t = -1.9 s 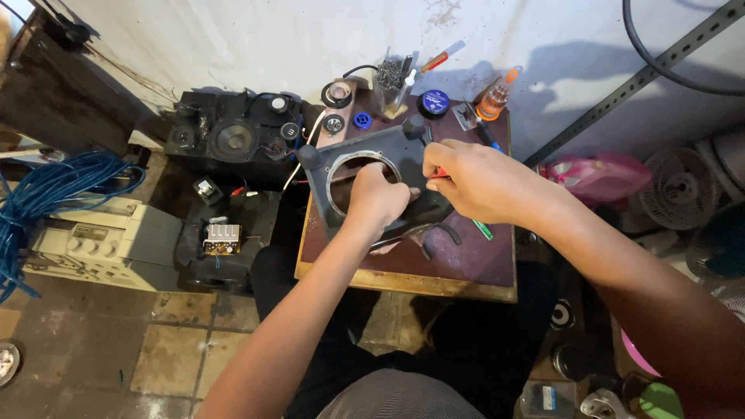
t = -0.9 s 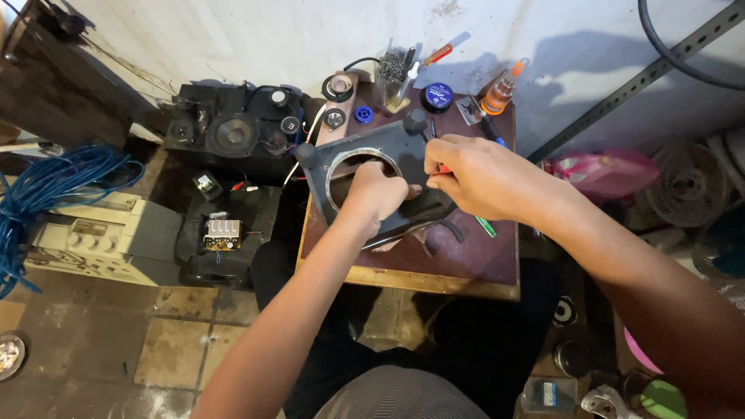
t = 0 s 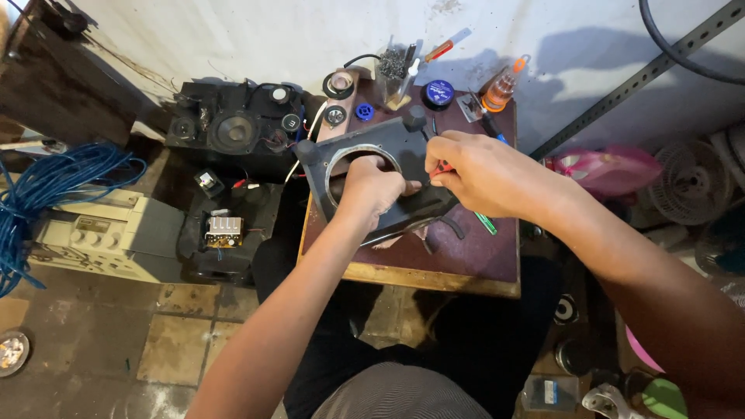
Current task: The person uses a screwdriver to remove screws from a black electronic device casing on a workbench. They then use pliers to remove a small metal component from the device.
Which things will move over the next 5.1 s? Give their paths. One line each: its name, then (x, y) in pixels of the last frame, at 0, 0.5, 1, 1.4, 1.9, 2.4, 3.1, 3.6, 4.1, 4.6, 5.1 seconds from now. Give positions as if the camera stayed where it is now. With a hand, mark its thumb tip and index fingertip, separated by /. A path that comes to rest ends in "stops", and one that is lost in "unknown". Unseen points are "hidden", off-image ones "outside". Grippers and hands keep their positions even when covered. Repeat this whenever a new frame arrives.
left hand: (419, 186)/(396, 169) (425, 186)/(396, 165) (425, 179)/(400, 163) (413, 156)/(397, 162) (422, 170)/(402, 160) (404, 160)/(392, 161) (426, 139)/(405, 146) (426, 137)/(402, 148) (397, 180)/(385, 172) (388, 178)/(375, 185) (412, 183)/(374, 184)

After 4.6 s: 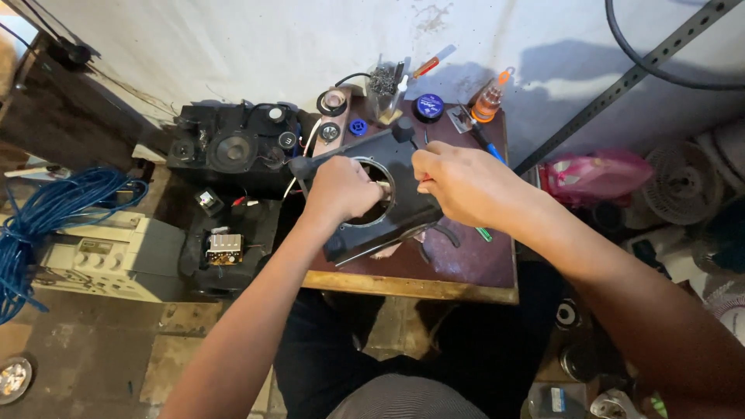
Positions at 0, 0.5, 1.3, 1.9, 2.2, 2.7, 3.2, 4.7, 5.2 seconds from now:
left hand: (380, 190)/(368, 197) (402, 194)/(367, 197) (402, 189)/(367, 210) (404, 189)/(366, 209) (404, 193)/(367, 205) stops
right hand: (424, 188)/(432, 182) (424, 187)/(427, 178) (419, 188)/(429, 172) (423, 189)/(438, 174) (421, 191)/(426, 181) (421, 187)/(428, 179) (424, 189)/(425, 183) (418, 184)/(428, 163) (422, 176)/(435, 158)

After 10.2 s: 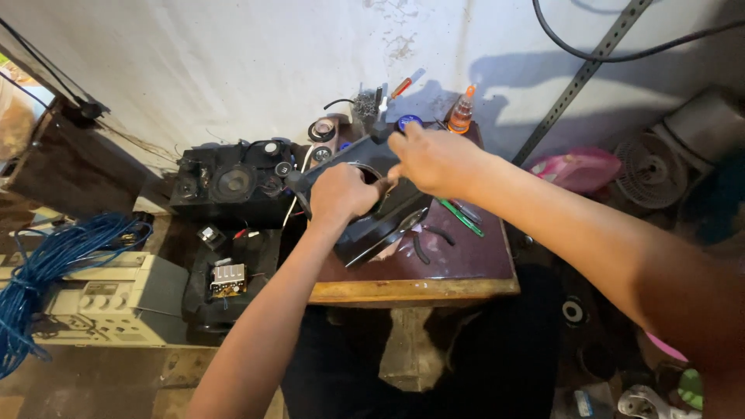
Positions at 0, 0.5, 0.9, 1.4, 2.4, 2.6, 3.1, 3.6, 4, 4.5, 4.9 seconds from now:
left hand: (392, 184)/(366, 201) (369, 189)/(358, 197) (374, 193)/(353, 205) (370, 194)/(352, 205) stops
right hand: (398, 178)/(412, 160) (406, 173)/(416, 149) (403, 174)/(408, 148) (405, 176)/(410, 154) (409, 171)/(407, 152) (406, 173)/(399, 166) (387, 137)/(390, 149) (390, 122)/(386, 135) (382, 106)/(380, 146) (401, 163)/(422, 156) (409, 179)/(403, 163)

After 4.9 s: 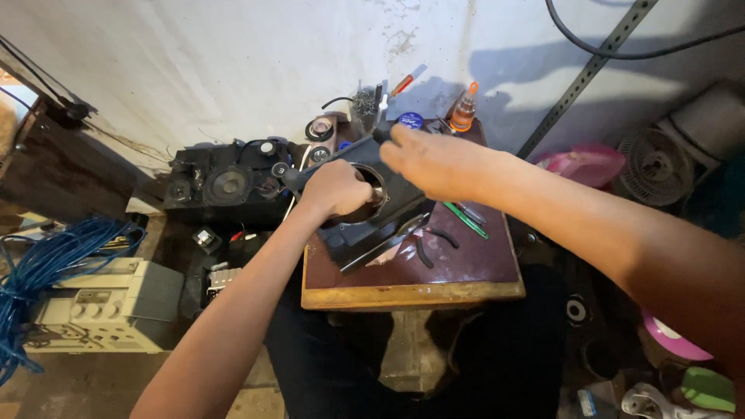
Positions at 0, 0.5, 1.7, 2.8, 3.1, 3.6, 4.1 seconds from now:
red-handled tool: hidden hidden (469, 171) (409, 173) (396, 188) (402, 187) (400, 183)
left hand: (368, 200)/(358, 200) (366, 198)/(359, 201) (368, 189)/(370, 184) (373, 172)/(359, 180) (372, 181)/(370, 189) (377, 186)/(369, 196) (378, 177)/(367, 179)
right hand: (413, 184)/(408, 167) (400, 185)/(398, 171) (472, 172)/(468, 166) (414, 182)/(422, 178) (409, 188)/(417, 182) (414, 194)/(416, 189) (407, 189)/(415, 185)

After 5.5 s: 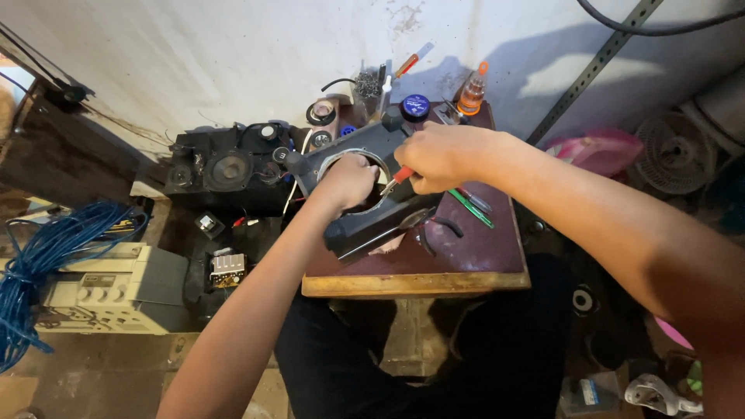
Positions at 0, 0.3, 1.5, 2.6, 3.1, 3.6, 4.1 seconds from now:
red-handled tool: (400, 176) (408, 139) (454, 192) (448, 205) stops
left hand: (373, 167)/(370, 177) (372, 170)/(360, 176) (419, 178)/(408, 170) (378, 156)/(371, 170) (376, 165)/(374, 176) (377, 167)/(373, 179) (391, 183)/(381, 178)
right hand: (418, 179)/(421, 174) (422, 144)/(427, 142) (455, 202)/(461, 201) (422, 169)/(424, 163) (414, 172)/(427, 175) (414, 181)/(427, 175) (410, 185)/(416, 171)

